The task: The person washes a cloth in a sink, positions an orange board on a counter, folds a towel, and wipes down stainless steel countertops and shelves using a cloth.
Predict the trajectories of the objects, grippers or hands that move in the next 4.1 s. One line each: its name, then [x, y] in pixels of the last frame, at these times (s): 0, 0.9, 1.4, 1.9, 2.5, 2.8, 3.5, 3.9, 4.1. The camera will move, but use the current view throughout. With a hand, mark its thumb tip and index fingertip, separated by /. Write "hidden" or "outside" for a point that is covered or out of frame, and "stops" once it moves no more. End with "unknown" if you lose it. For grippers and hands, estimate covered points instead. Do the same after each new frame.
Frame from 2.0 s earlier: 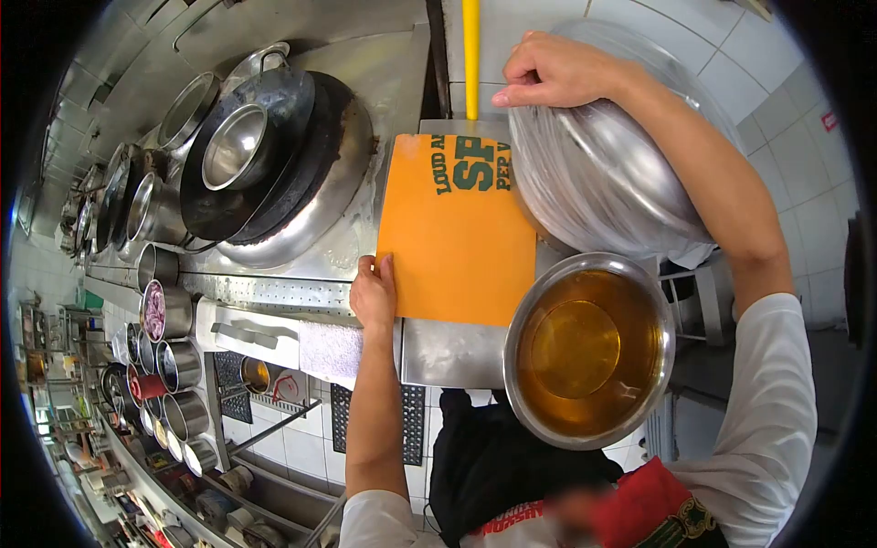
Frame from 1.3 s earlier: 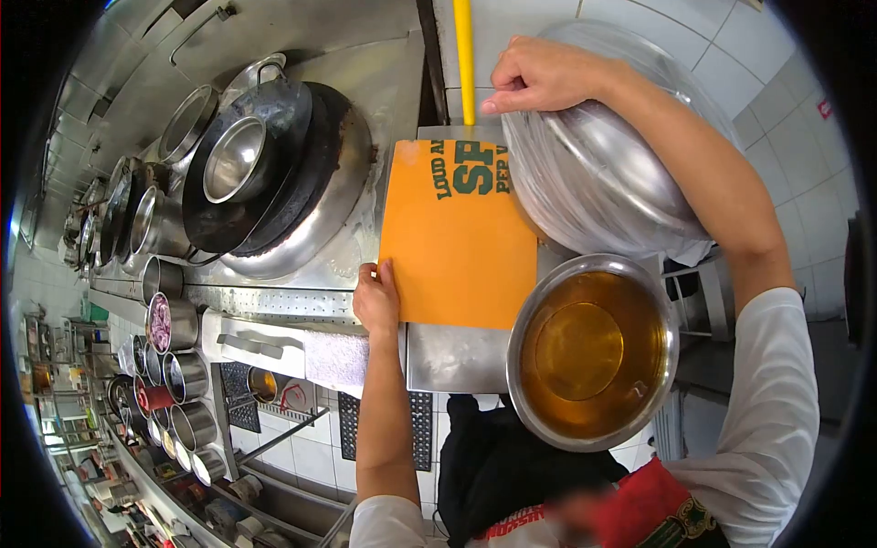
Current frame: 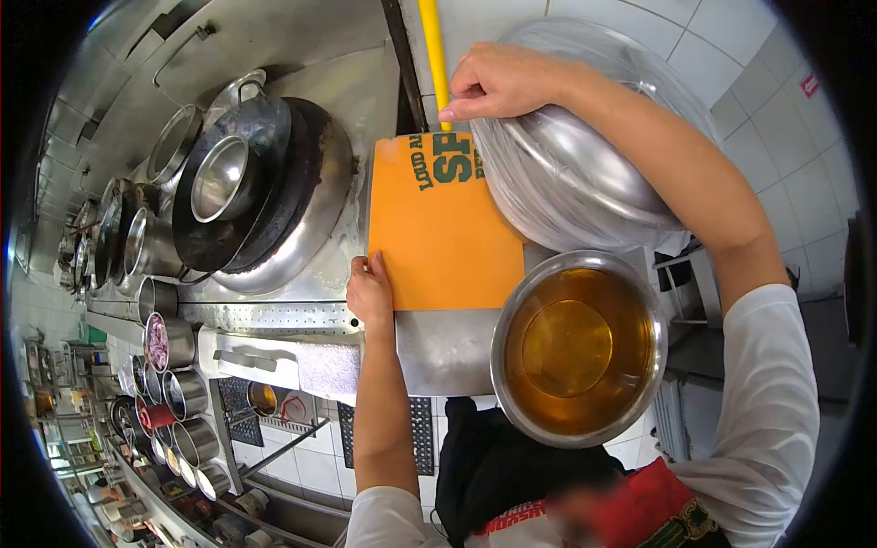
orange board with green lettering: [444, 223] [440, 226] [440, 222] [440, 219] [439, 276] stops
steel bowl of oil: [578, 348] [578, 348] [578, 348] [578, 348] [578, 353] [578, 353] [451, 309] [406, 222] [403, 197]
left hand: [377, 253]/[370, 266] [376, 252]/[369, 273] [371, 253]/[366, 273] [373, 251]/[364, 267] [498, 307]/[496, 325] [499, 306]/[490, 322] [349, 244]/[354, 261] [325, 170]/[331, 187] [333, 148]/[338, 164]
right hand: [450, 116]/[492, 95] [468, 89]/[487, 82] [456, 95]/[499, 74] [470, 79]/[490, 69] [660, 346]/[653, 342] [661, 348]/[649, 347] [569, 298]/[553, 308] [506, 220]/[493, 236] [496, 194]/[485, 211]

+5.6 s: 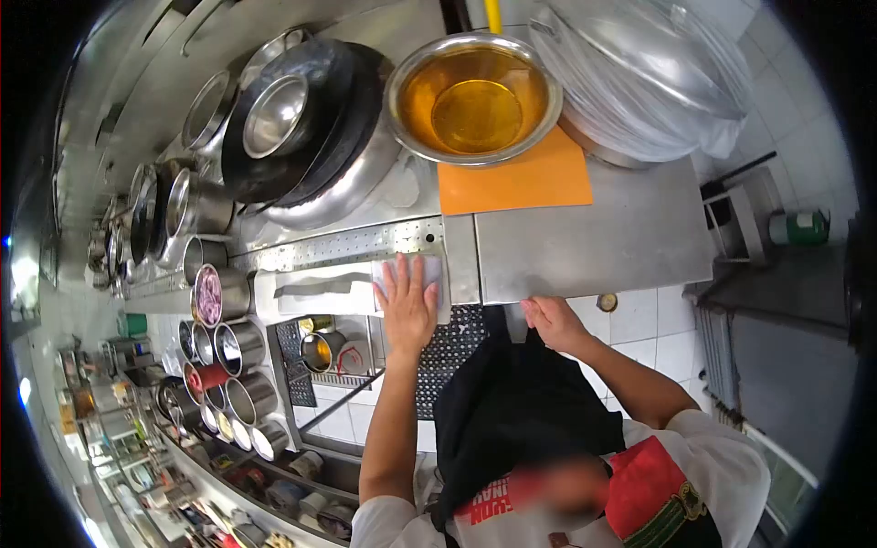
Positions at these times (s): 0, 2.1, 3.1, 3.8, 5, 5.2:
yellow cloth: hidden hidden [684, 211] [482, 257] [370, 430] [371, 417]

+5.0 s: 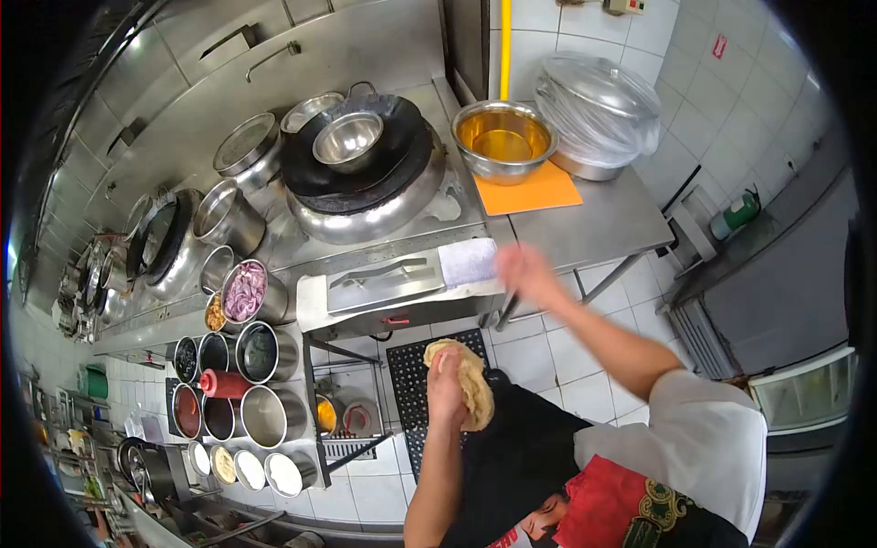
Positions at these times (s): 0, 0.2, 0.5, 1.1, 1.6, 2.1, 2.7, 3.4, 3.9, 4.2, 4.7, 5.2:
yellow cloth: [463, 384] [463, 367] [495, 261] [503, 253] [505, 254] [498, 256] [496, 263] [499, 250] [295, 521] hidden hidden hidden
left hand: [452, 348]/[461, 344] [467, 327]/[467, 326] [491, 226]/[480, 229] [491, 211]/[490, 219] [493, 214]/[492, 222] [493, 213]/[490, 226] [492, 215]/[489, 226] [492, 211]/[494, 217] [270, 507]/[273, 500] unknown
right hand: [504, 269]/[501, 266] [559, 152]/[556, 161] [551, 145]/[548, 153] [553, 147]/[549, 150] [554, 148]/[550, 151] [550, 153]/[545, 156] [536, 150]/[530, 150] [528, 150]/[523, 149] [507, 254]/[513, 263] unknown

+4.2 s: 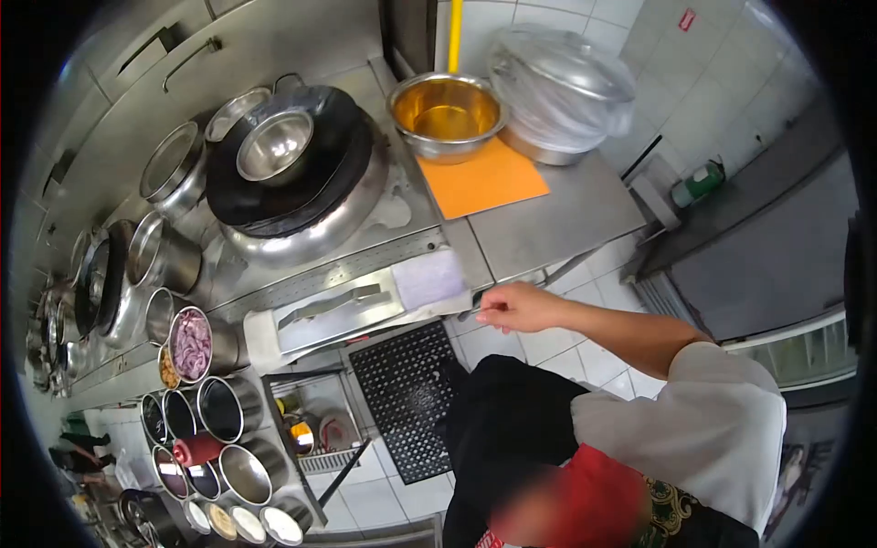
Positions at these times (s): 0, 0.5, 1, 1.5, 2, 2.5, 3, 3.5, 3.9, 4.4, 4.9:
orange board with green lettering: [480, 174] [480, 174] [487, 169] [489, 169] [488, 149] stops
steel bowl of oil: [447, 114] [447, 114] [447, 114] [447, 114] [444, 113] [445, 116] [474, 140] [585, 200] [621, 200] [624, 191] [624, 189]

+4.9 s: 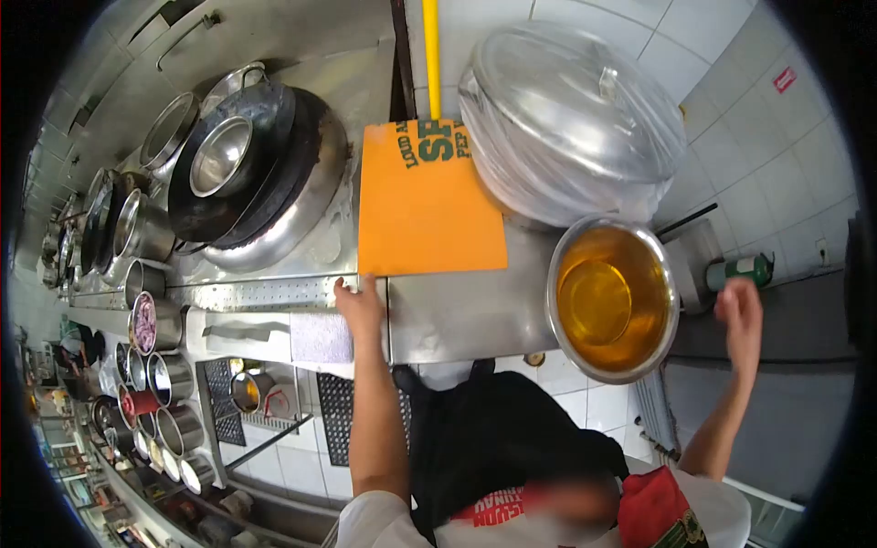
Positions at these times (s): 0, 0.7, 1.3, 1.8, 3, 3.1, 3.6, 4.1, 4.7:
orange board with green lettering: [430, 199] [416, 192] [425, 222] [428, 245] [427, 251] [426, 251] [431, 248] [437, 251] [438, 253]
large lidded pot covered in plastic: [571, 126] [555, 138] [560, 137] [554, 140] [552, 144] [552, 144] [560, 135] stops
left hand: [369, 275]/[339, 277] [369, 224]/[359, 237] [371, 263]/[362, 276] [376, 289]/[366, 300] [366, 341]/[381, 343] [370, 337]/[383, 341] [367, 335]/[379, 337] [369, 336]/[378, 342] [367, 338]/[373, 336]
right hand: [727, 293]/[725, 293] [442, 83]/[470, 76] [450, 77]/[475, 81] [448, 77]/[472, 85] [441, 81]/[464, 86] [441, 82]/[464, 87] [443, 83]/[482, 68] [442, 80]/[463, 82] [441, 83]/[482, 71]

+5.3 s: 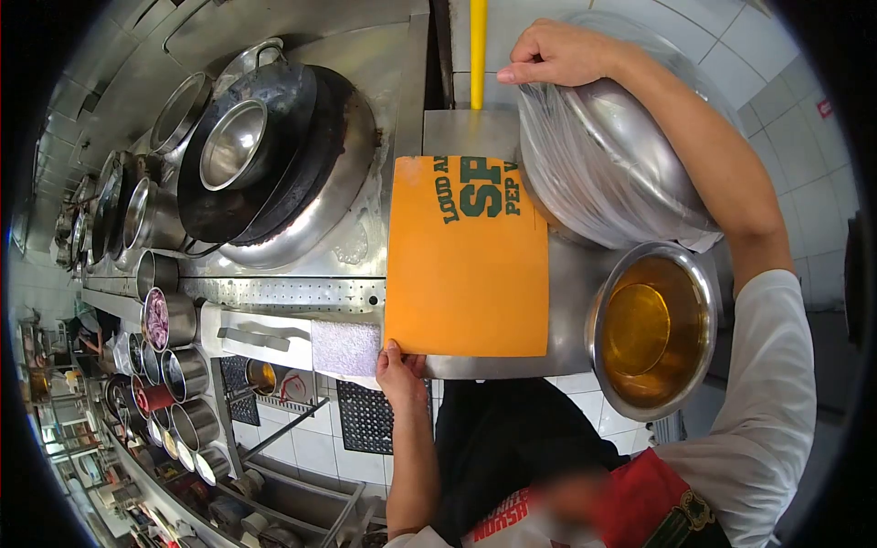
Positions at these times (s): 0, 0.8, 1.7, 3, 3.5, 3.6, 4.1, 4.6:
orange board with green lettering: [469, 255] [463, 259] [461, 274] stops
steel bowl of oil: [654, 330] [654, 330] [642, 336] [436, 151] [440, 145] stops
left hand: [388, 341]/[397, 340] [388, 347]/[398, 346] [598, 292]/[591, 308] [362, 99]/[364, 113] [371, 96]/[378, 109] [367, 93]/[366, 114] [386, 309]/[378, 304] [395, 304]/[388, 309]
right hand: [502, 78]/[554, 69] [583, 67]/[566, 59] [704, 358]/[693, 358] [527, 174]/[512, 188] [529, 158]/[515, 174] [528, 155]/[514, 173] [579, 245]/[575, 262] [562, 285]/[566, 296]

